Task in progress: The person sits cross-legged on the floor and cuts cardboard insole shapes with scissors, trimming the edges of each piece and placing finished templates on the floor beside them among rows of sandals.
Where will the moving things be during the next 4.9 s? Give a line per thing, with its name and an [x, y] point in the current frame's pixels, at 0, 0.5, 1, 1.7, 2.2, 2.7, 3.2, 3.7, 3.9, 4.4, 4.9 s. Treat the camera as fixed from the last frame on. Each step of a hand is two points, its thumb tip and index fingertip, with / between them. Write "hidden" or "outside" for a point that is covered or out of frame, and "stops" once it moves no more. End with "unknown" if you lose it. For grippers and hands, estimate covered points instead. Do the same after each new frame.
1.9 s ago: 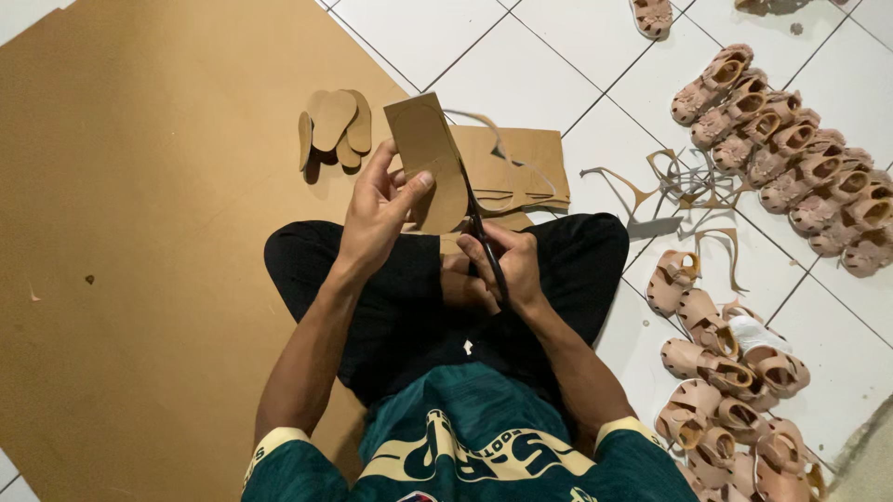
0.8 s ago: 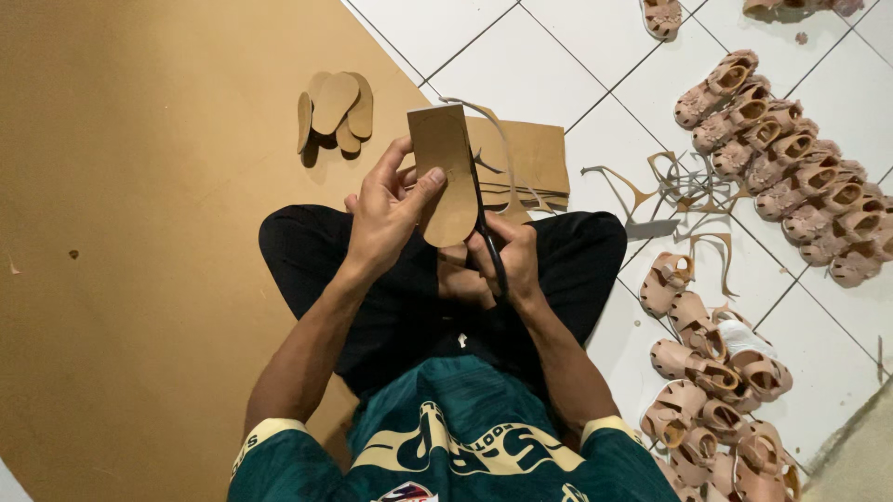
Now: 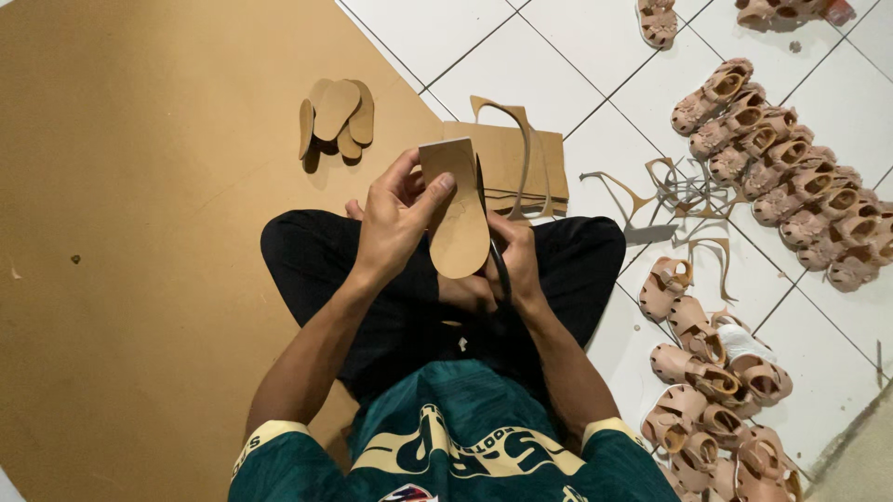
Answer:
black scissors: [488, 231] [487, 245] [486, 233] [488, 237] [485, 234] [488, 222] [461, 206] [472, 204] [473, 207] stops
brown cardboard insole piece: [455, 206] [452, 212] [454, 230] [450, 241] [438, 237] [436, 202] [405, 181] [409, 189] [408, 188] [404, 183] [402, 178]
left hand: [450, 179]/[449, 151] [445, 176]/[446, 148] [455, 195]/[454, 162] [458, 210]/[455, 166] [459, 205]/[452, 157] [416, 175]/[417, 146] [435, 170]/[414, 138] [443, 180]/[428, 144] [438, 182]/[428, 146] [436, 182]/[431, 142] [428, 170]/[422, 141]
right hand: [472, 233]/[463, 220] [469, 237]/[461, 228] [469, 238]/[463, 221] [469, 241]/[467, 224] [471, 244]/[469, 225] [470, 223]/[468, 218] [447, 208]/[443, 199] [456, 207]/[452, 212] [456, 213]/[452, 217] [457, 220]/[452, 208] [455, 220]/[449, 198]

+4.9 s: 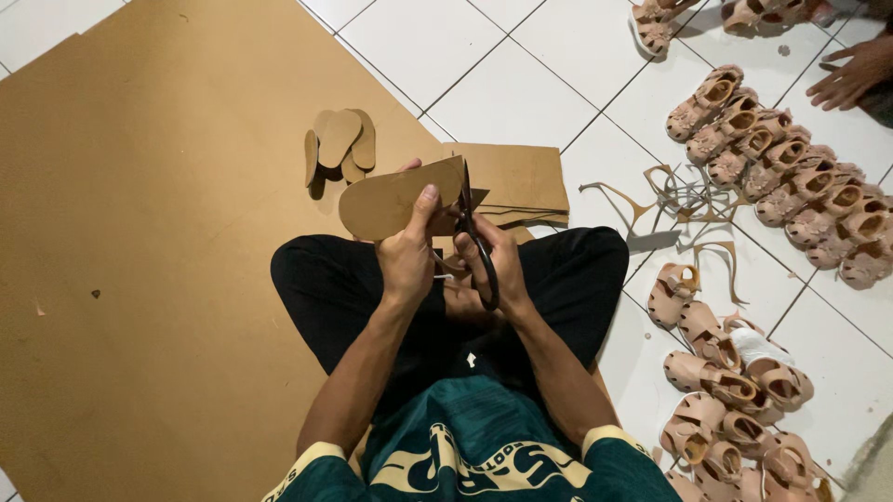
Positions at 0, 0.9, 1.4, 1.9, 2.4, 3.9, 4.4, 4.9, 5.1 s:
brown cardboard insole piece: [403, 199] [402, 205] [398, 188] [394, 176] [400, 186] [398, 168] [401, 165] [400, 167] [398, 174]
left hand: [428, 191]/[421, 164] [428, 203]/[425, 176] [429, 200]/[430, 177] [420, 189]/[424, 193] [430, 198]/[435, 194] [427, 198]/[429, 194] [429, 200]/[427, 194] [425, 201]/[416, 205] [423, 209]/[424, 200]
right hand: [457, 238]/[451, 216] [458, 241]/[449, 227] [458, 245]/[452, 238] [448, 236]/[443, 217] [447, 232]/[448, 234] [451, 255]/[455, 247] [453, 259]/[459, 253] [454, 262]/[460, 261] [467, 249]/[473, 256]

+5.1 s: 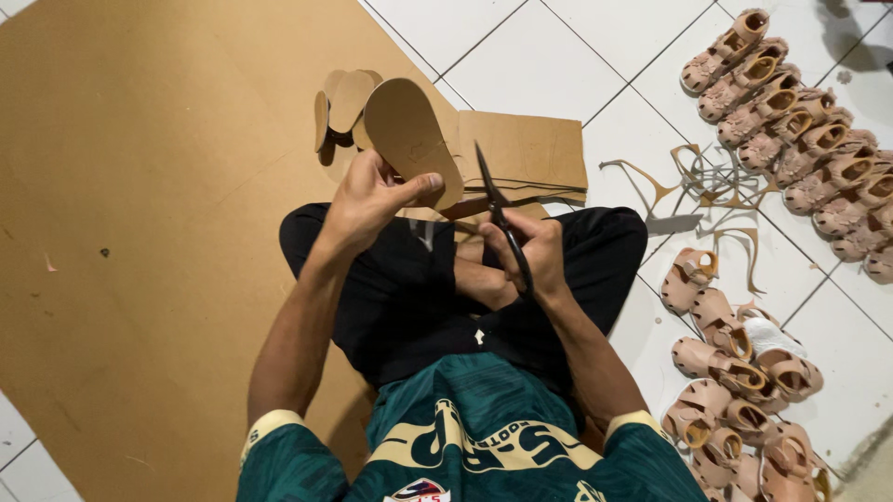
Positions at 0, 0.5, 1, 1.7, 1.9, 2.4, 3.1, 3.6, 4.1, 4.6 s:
black scissors: [498, 213] [510, 224] [495, 246] [520, 221] [518, 229] [524, 251] [540, 217] [493, 236] [475, 258] [477, 231]
brown cardboard insole piece: [413, 142] [400, 167] [394, 189] [385, 138] [334, 80] [371, 114] stops
cardboard piece with traced outline: hidden [484, 188] [484, 188] [484, 188] [484, 188] [484, 188] [508, 188] [427, 142] [406, 127] [421, 142]
left hand: [438, 181]/[439, 172] [428, 188]/[433, 182] [430, 216]/[427, 198] [410, 168]/[399, 142] [346, 94]/[334, 78] [409, 125]/[404, 111] [492, 183]/[501, 174] [442, 155]/[429, 133] [421, 152]/[406, 124] [434, 172]/[420, 145]
right hand: [481, 225]/[486, 232] [481, 240]/[494, 210] [477, 281]/[492, 231] [496, 231]/[499, 231] [497, 236]/[496, 239] [497, 251]/[499, 241] [507, 212]/[528, 198] [471, 233]/[492, 206] [465, 268]/[458, 258] [465, 247]/[462, 216]

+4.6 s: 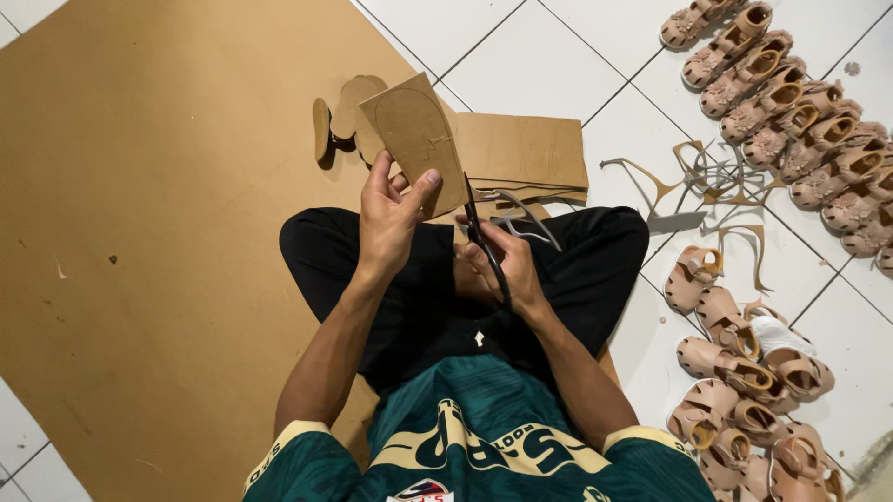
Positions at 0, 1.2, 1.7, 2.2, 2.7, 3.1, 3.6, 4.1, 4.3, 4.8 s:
black scissors: [476, 233] [491, 239] [483, 238] [493, 240] [489, 237] [495, 232] stops
cardboard piece with traced outline: [417, 145] [440, 169] [437, 175] [446, 189] [445, 193] [459, 208] [459, 219] [462, 226] [459, 227] [458, 235]
left hand: [432, 175]/[418, 148] [450, 192]/[430, 156] [438, 171]/[429, 143] [448, 187]/[437, 160] [444, 177]/[432, 156] [456, 189]/[451, 169] [460, 199]/[458, 181] [466, 202]/[464, 188] stops
right hand: [464, 248]/[461, 217] [476, 244]/[471, 242] [470, 251]/[464, 219] [470, 235]/[468, 231] [479, 244]/[468, 228] [473, 240]/[470, 209] [480, 237]/[474, 215] [486, 237]/[480, 222] [484, 240]/[481, 225] [481, 240]/[485, 230]

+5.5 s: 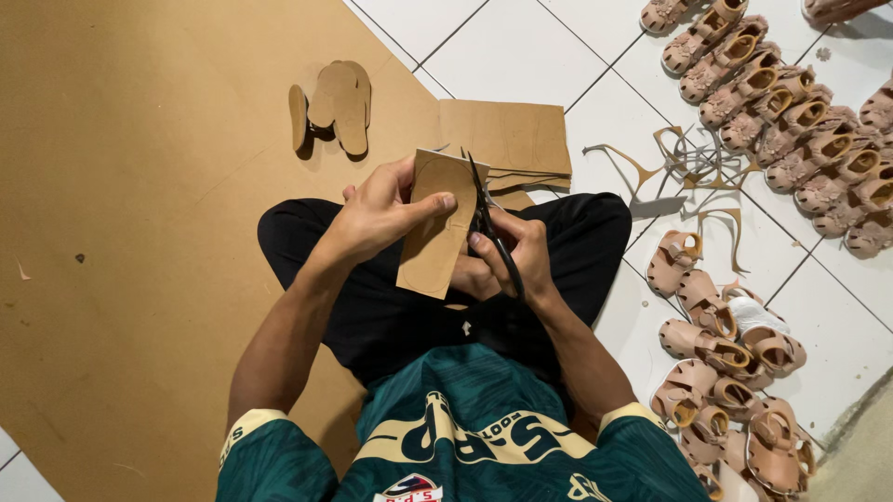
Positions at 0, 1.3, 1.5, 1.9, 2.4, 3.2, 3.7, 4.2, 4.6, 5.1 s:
black scissors: [484, 219] [463, 187] [464, 190] [469, 193] [471, 199] [472, 196] [474, 200] [461, 204] [463, 189] [465, 191]
cardboard piece with traced outline: [438, 223] [411, 172] [410, 172] [405, 174] [399, 167] [399, 170] [395, 166] [382, 146] [392, 159] [390, 161]
left hand: [454, 199]/[453, 185] [437, 165]/[404, 134] [435, 166]/[403, 133] [433, 170]/[404, 130] [423, 163]/[407, 120] [429, 171]/[413, 133] [427, 169]/[417, 131] [420, 147]/[420, 151] [429, 164]/[427, 159] [429, 168]/[432, 169]
right hand: [473, 236]/[470, 221] [449, 189]/[442, 180] [448, 192]/[445, 193] [452, 198]/[446, 200] [453, 203]/[449, 197] [454, 204]/[451, 206] [457, 208]/[452, 198] [455, 210]/[441, 186] [445, 194]/[447, 190] [452, 199]/[452, 210]

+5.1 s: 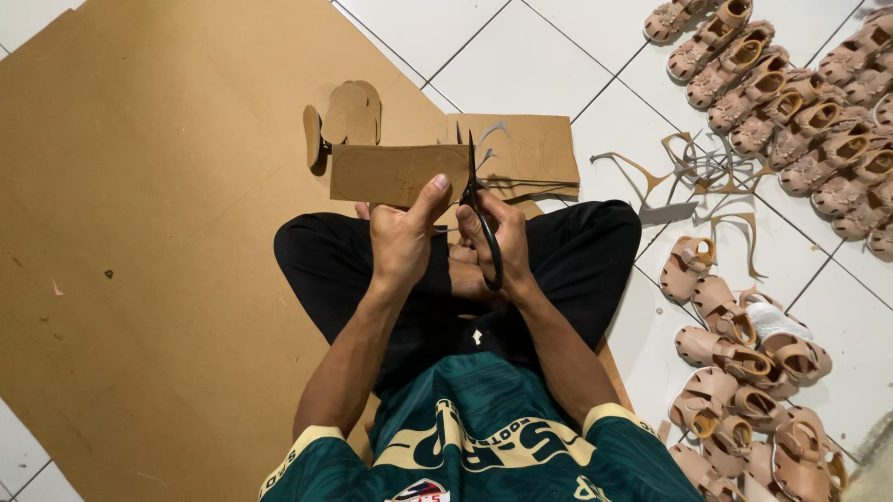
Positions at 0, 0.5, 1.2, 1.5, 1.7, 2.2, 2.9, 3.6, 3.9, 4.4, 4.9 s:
black scissors: [473, 202] [479, 208] [478, 206] [479, 207] [477, 211] [478, 215] [478, 219] [481, 226] [472, 236] [480, 230] [484, 235]
cardboard piece with traced outline: [399, 174] [397, 165] [403, 139] [407, 143] [406, 145] [409, 141] [424, 151] [427, 159] [421, 167] [438, 180] [441, 184]
left hand: [437, 180]/[440, 181] [437, 179]/[441, 179] [432, 163]/[421, 146] [436, 171]/[423, 150] [431, 175]/[418, 154] [432, 173]/[425, 145] [432, 171]/[434, 146] [435, 178]/[437, 158] [420, 162]/[414, 136] [434, 181]/[428, 153] [439, 183]/[433, 156]
right hand: [459, 209]/[460, 221] [461, 219]/[457, 205] [461, 215]/[459, 212] [462, 212]/[460, 212] [463, 218]/[458, 217] [461, 225]/[456, 216] [460, 227]/[471, 240] [465, 236]/[464, 234] [460, 246]/[455, 222] [459, 236]/[459, 229] [464, 239]/[463, 238]

